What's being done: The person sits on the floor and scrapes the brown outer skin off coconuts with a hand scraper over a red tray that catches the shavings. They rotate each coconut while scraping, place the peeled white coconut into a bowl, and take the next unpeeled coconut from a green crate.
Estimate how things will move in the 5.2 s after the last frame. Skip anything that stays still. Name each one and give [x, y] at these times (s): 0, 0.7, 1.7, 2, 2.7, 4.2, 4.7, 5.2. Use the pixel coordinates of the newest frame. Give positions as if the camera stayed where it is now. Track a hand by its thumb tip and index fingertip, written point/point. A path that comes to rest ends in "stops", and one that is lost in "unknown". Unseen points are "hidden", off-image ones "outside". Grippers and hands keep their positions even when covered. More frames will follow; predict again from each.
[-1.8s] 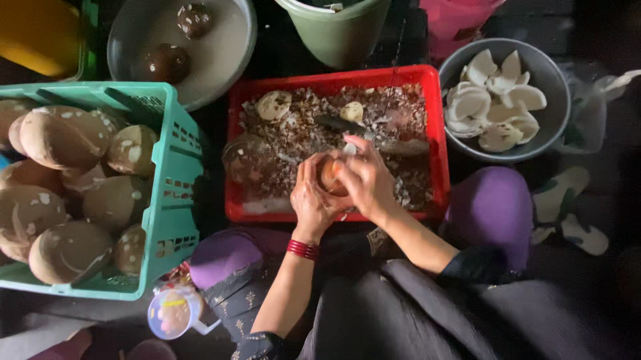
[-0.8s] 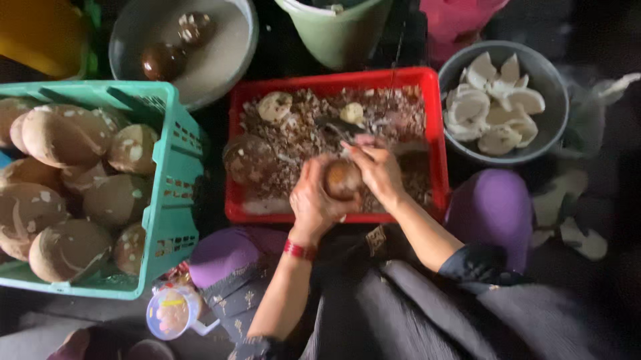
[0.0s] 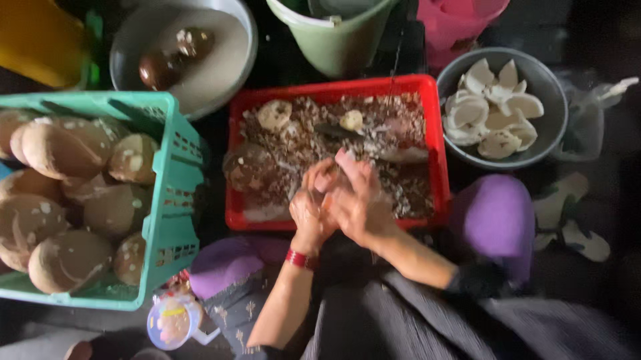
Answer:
brown partly peeled coconut: [332, 187] [332, 182] [344, 183] [343, 180] [345, 181] [333, 187] [343, 182] [336, 187]
left hand: [349, 188]/[328, 159] [353, 197]/[328, 157] [359, 206]/[323, 159] [358, 196]/[326, 158] [350, 192]/[330, 158] [356, 197]/[333, 154] [360, 205]/[325, 159] [356, 189]/[334, 161]
right hand: [336, 192]/[333, 177] [332, 168]/[333, 164] [357, 163]/[353, 156] [350, 165]/[343, 164] [339, 163]/[341, 156] [334, 187]/[333, 178] [356, 163]/[344, 162] [345, 180]/[341, 168]

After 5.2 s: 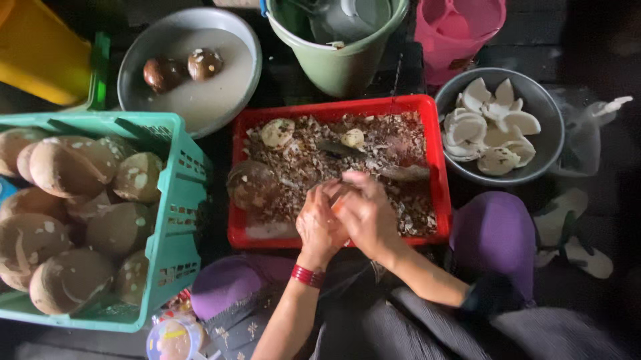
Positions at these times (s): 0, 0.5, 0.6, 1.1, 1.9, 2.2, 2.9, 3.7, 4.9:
left hand: [358, 207]/[336, 178] [359, 215]/[337, 183] [362, 224]/[339, 183] [357, 214]/[329, 175] [361, 205]/[335, 182] [356, 198]/[339, 171] [361, 212]/[333, 174] [365, 214]/[339, 178] [368, 219]/[330, 177]
right hand: [347, 197]/[343, 186] [348, 185]/[344, 193] [353, 174]/[343, 172] [342, 177]/[335, 185] [343, 197]/[339, 184] [344, 187]/[340, 181] [358, 168]/[351, 161] [347, 179]/[350, 185] [359, 167]/[350, 168]

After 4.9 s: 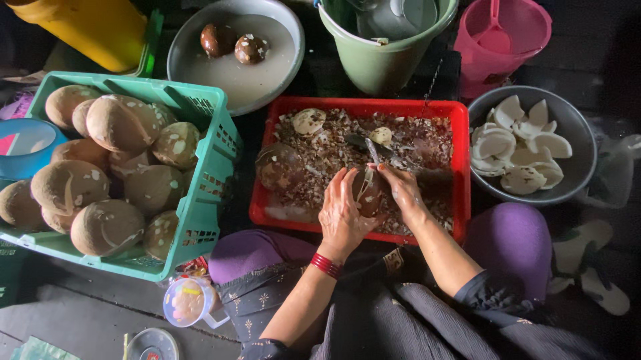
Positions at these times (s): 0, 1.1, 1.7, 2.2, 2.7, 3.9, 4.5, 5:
brown partly peeled coconut: [368, 193] [366, 191] [349, 190] [358, 192] [361, 195] [350, 195] [358, 195] [366, 195]
small metal hand scraper: [374, 154] [389, 151] [375, 158] [359, 160] [370, 161] hidden hidden [370, 153]
left hand: [384, 218]/[354, 170] [380, 215]/[352, 167] [363, 214]/[340, 164] [375, 215]/[346, 167] [379, 209]/[359, 167] [377, 210]/[356, 167] [378, 221]/[354, 168] [376, 217]/[358, 174]
right hand: [381, 168]/[371, 167] [400, 170]/[388, 163] [379, 170]/[370, 167] [374, 172]/[365, 166] [369, 174]/[369, 167] [351, 191]/[350, 182] [366, 194]/[365, 177] [373, 170]/[366, 158]

